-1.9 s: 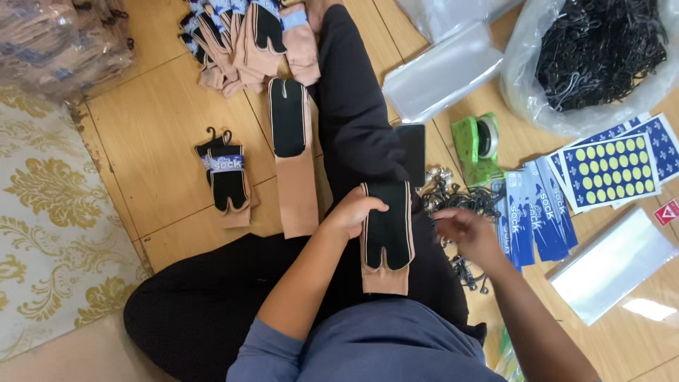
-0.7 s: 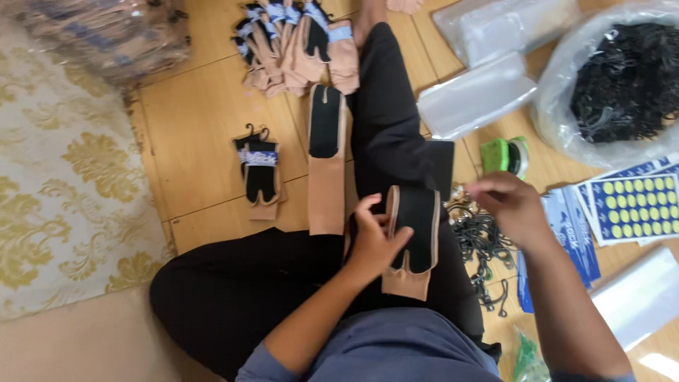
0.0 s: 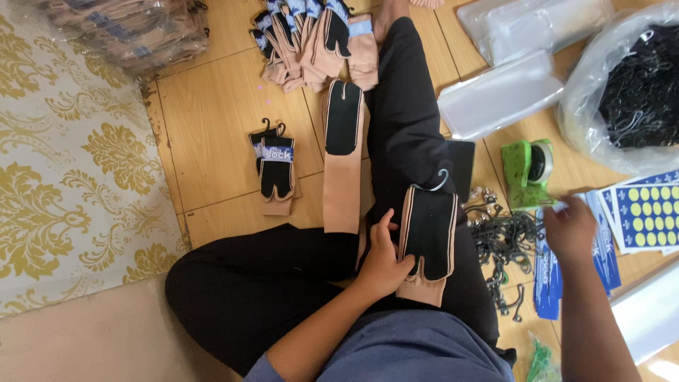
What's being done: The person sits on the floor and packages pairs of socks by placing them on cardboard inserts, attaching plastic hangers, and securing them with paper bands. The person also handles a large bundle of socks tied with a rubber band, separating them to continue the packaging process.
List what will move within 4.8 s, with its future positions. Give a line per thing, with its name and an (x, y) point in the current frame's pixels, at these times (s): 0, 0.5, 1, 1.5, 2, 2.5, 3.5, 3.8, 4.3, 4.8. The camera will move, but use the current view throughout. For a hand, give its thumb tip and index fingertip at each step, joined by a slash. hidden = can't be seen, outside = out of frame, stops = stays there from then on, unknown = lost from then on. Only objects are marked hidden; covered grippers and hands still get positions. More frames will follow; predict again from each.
beige and black split-toe sock pair: (429, 244) (431, 253) (429, 256) (446, 230) (421, 202) (418, 200) (422, 202) (424, 196) (261, 174) (258, 176)
small black plastic hanger: (440, 180) (440, 180) (433, 183) (441, 224) (448, 263) (445, 265) (450, 262) (458, 253) (262, 129) (254, 133)
blue paper sock band: hidden (565, 231) (428, 219) (402, 230) (454, 224) (429, 232) (432, 229) (441, 222) (257, 155) (253, 152)
left hand: (411, 254)/(395, 210) (465, 251)/(460, 206) (442, 246)/(439, 220) (427, 227)/(419, 219) (421, 246)/(434, 245) (425, 233)/(424, 219) (428, 229)/(430, 217) (426, 233)/(427, 215) (289, 176)/(268, 172) (353, 202)/(342, 180)
right hand: (538, 208)/(548, 198) (568, 261)/(563, 267) (455, 229)/(447, 215) (473, 227)/(468, 218) (470, 230)/(466, 225) (437, 241)/(457, 225) (451, 223)/(460, 206) (462, 193)/(468, 184) (347, 91)/(343, 85) (355, 105)/(357, 95)

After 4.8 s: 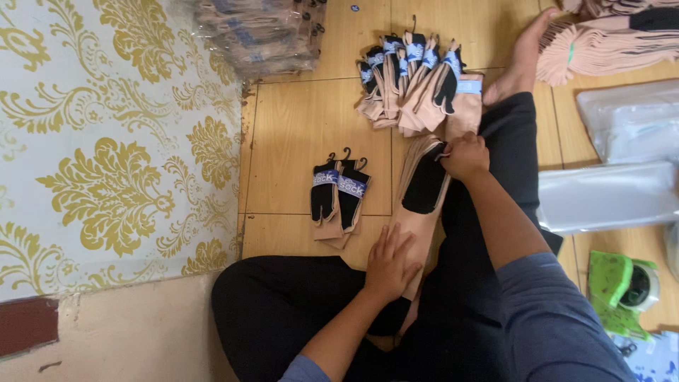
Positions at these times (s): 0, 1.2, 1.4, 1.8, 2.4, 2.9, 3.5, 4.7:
beige and black split-toe sock pair: (417, 215) (506, 356) (496, 350) (517, 379) (510, 366) stops
small black plastic hanger: hidden hidden hidden (545, 275) (538, 297) stops
left hand: (421, 265)/(414, 237) (517, 319)/(520, 314) (508, 327)/(514, 310) (519, 354)/(515, 317) (511, 360)/(511, 316) (530, 370)/(530, 318) (445, 300)/(449, 282) (455, 305)/(464, 301)
right hand: (442, 161)/(448, 151) outside (557, 319)/(564, 316) (547, 286)/(544, 280) (628, 341)/(635, 326) outside outside outside

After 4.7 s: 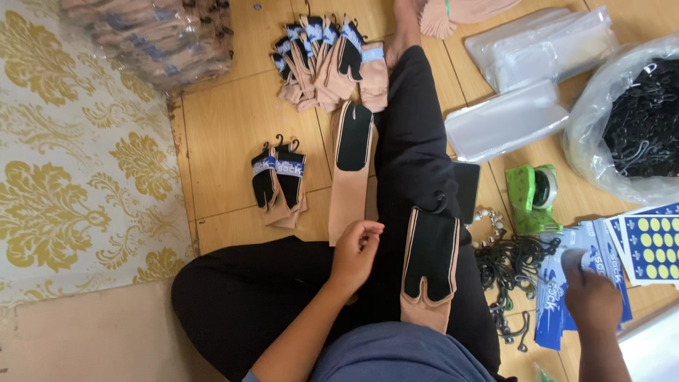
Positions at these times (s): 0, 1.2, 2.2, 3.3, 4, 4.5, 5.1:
beige and black split-toe sock pair: (430, 267) (433, 205) (425, 204) (309, 193) (284, 192) stops
beige and black split-toe sock pair: (351, 172) (351, 172) (351, 172) (348, 170) (356, 178) (436, 250) (430, 264)
small black plastic hanger: (439, 202) (455, 263) (450, 263) (292, 154) (282, 141) stops
blue paper sock band: (574, 265) (477, 223) (439, 230) (307, 185) (284, 170) stops
left hand: (375, 231)/(383, 226) (428, 240)/(432, 246) (424, 231)/(427, 227) (285, 179)/(276, 175) (359, 212)/(359, 208) (419, 180)/(461, 213) (438, 241)/(430, 219)
right hand: (568, 264)/(568, 282) (478, 224)/(473, 216) (550, 220)/(550, 222) (371, 120)/(366, 114) (383, 117)/(369, 102) (459, 222)/(455, 211) (489, 266)/(495, 260)

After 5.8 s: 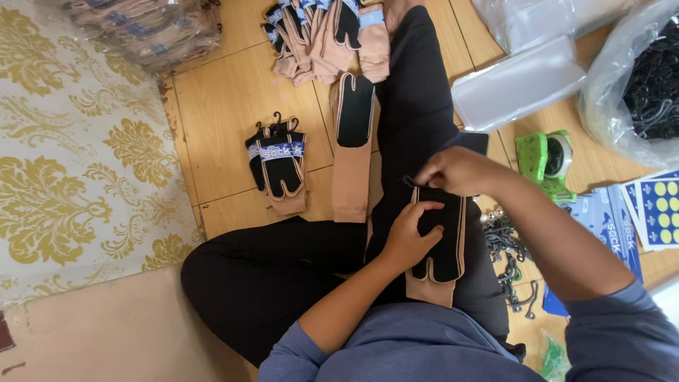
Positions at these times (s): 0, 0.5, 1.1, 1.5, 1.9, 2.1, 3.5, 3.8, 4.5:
beige and black split-toe sock pair: (437, 246) (437, 240) (440, 251) (439, 247) (452, 179) (440, 200) (434, 201) (434, 200) (275, 182)
small black plastic hanger: (412, 183) (450, 175) (447, 178) (445, 179) (455, 228) (462, 262) (462, 263) (464, 265) (257, 129)
blue paper sock band: hidden hidden (464, 190) (438, 215) (465, 214) (485, 214) (451, 228) (451, 230) (265, 163)
left hand: (440, 225)/(441, 204) (428, 251)/(404, 208) (406, 225)/(388, 199) (429, 210)/(414, 194) (438, 222)/(438, 220) (431, 241)/(435, 240) (434, 227)/(438, 222) (434, 228)/(436, 223) (339, 199)/(320, 180)
right hand: (429, 182)/(416, 179) (554, 265)/(584, 271) (497, 211)/(493, 202) (456, 217)/(457, 195) (485, 215)/(479, 191) (484, 224)/(487, 215) (525, 205)/(523, 203) (460, 225)/(471, 210) (325, 135)/(327, 122)

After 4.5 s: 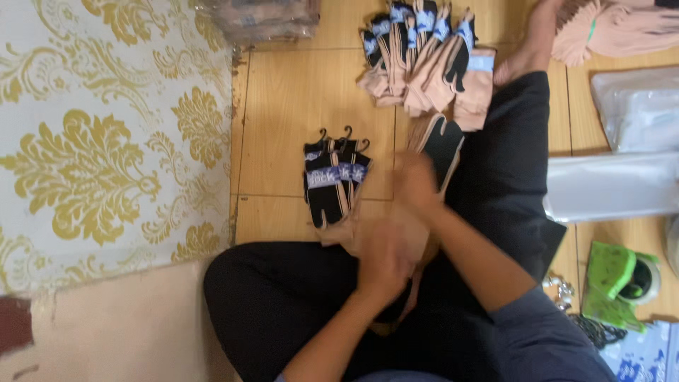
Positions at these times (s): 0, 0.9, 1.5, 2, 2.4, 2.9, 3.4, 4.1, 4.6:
beige and black split-toe sock pair: (428, 186) (533, 297) (480, 330) (488, 332) (494, 334) (493, 338) (492, 343) (480, 329) (512, 290)
small black plastic hanger: hidden hidden hidden hidden (521, 279) (534, 283) (534, 283) (533, 279) outside
blue paper sock band: hidden hidden hidden hidden hidden hidden (622, 376) (494, 298) (554, 330)
left hand: (403, 252)/(387, 224) outside (513, 301)/(508, 292) (515, 328)/(486, 285) (509, 332)/(514, 298) (493, 342)/(492, 284) (532, 360)/(532, 312) (499, 306)/(484, 275) (541, 357)/(532, 353)
right hand: (398, 170)/(403, 157) (600, 217)/(610, 200) (551, 336)/(549, 327) (578, 285)/(581, 280) (536, 277)/(524, 272) outside outside (528, 319)/(535, 302) (561, 344)/(553, 334)

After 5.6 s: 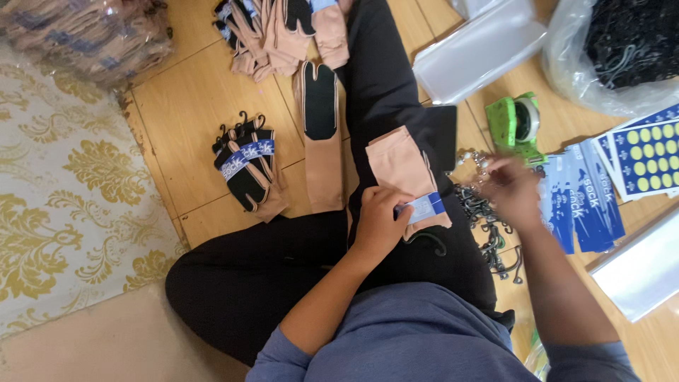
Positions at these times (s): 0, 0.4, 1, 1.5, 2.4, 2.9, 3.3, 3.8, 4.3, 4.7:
beige and black split-toe sock pair: (406, 180) (406, 181) (409, 182) (257, 180) stops
beige and black split-toe sock pair: (321, 139) (321, 139) (321, 139) (321, 139) (345, 146) (420, 199) (422, 220) (423, 219) (427, 217) (422, 220)
small black plastic hanger: (433, 242) (434, 241) (434, 248) (210, 147) stops
small black plastic hanger: hidden hidden hidden hidden hidden hidden hidden (469, 166) (385, 156) (425, 155)
blue paper sock band: (423, 208) (423, 207) (422, 210) (233, 164) stops
left hand: (411, 208)/(413, 199) (410, 204)/(412, 198) (403, 209)/(405, 205) (275, 197)/(264, 187) (341, 207)/(344, 202) (393, 143)/(429, 165) (420, 196)/(425, 183) (418, 200)/(418, 183) (421, 215)/(413, 177) (417, 220)/(407, 180)
right hand: (470, 184)/(490, 175) (539, 172)/(540, 184) (446, 199)/(442, 177) (300, 139)/(298, 134) (356, 68)/(348, 66) (434, 155)/(427, 137) (480, 197)/(484, 190) (477, 175)/(487, 167) (398, 161)/(390, 158) (461, 144)/(448, 139)

